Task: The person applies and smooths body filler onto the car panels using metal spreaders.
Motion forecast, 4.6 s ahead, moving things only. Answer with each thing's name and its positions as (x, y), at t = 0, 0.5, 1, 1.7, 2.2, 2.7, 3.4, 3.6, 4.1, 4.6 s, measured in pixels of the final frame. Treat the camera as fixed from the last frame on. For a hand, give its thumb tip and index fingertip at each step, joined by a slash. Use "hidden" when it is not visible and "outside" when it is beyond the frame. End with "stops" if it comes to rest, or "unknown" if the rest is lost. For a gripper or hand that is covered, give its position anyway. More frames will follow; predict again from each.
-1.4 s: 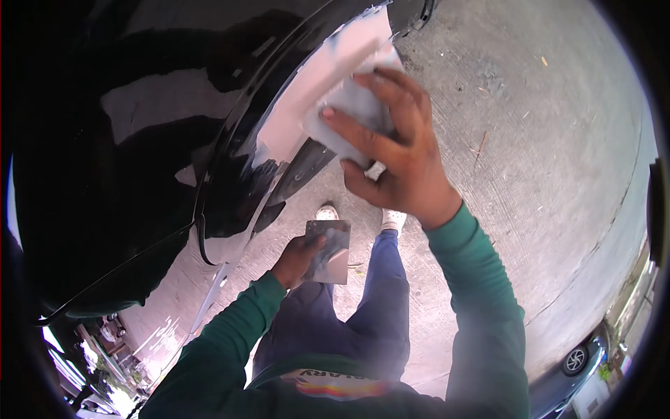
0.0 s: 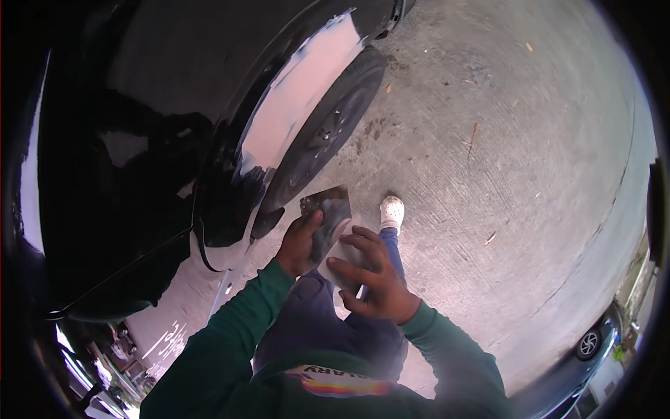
rectangular metal spreader: (343, 257) (393, 224) (372, 69) (292, 166) (377, 108) (334, 85) (340, 237) (333, 272) (381, 242) (431, 165)
rectangular metal spreader with pink filler: (327, 218) (310, 226) (299, 258) (286, 264) (294, 258) (294, 260) (296, 249) (311, 229) (339, 214) (339, 201)
left hand: (316, 207)/(335, 199) (296, 204)/(313, 202) (294, 239)/(307, 245) (284, 243)/(293, 244) (290, 241)/(301, 244) (289, 243)/(301, 246) (287, 232)/(301, 232) (300, 212)/(316, 209) (331, 191)/(347, 187) (327, 182)/(332, 177)
right hand: (346, 291)/(329, 263) (421, 222)/(398, 202) (367, 100)/(386, 52) (280, 195)/(287, 144) (365, 143)/(389, 87) (328, 114)/(346, 58) (332, 254)/(326, 217) (343, 292)/(320, 270) (378, 261)/(367, 226) (444, 187)/(428, 132)

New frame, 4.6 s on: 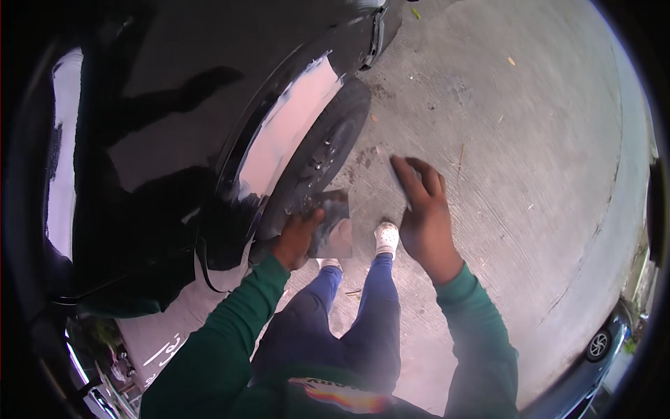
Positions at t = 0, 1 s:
rectangular metal spreader: (401, 185) (294, 154)
rectangular metal spreader with pink filler: (329, 224) (301, 266)
left hand: (316, 207)/(322, 203) (301, 234)/(309, 232)
right hand: (415, 204)/(395, 157) (300, 183)/(301, 130)

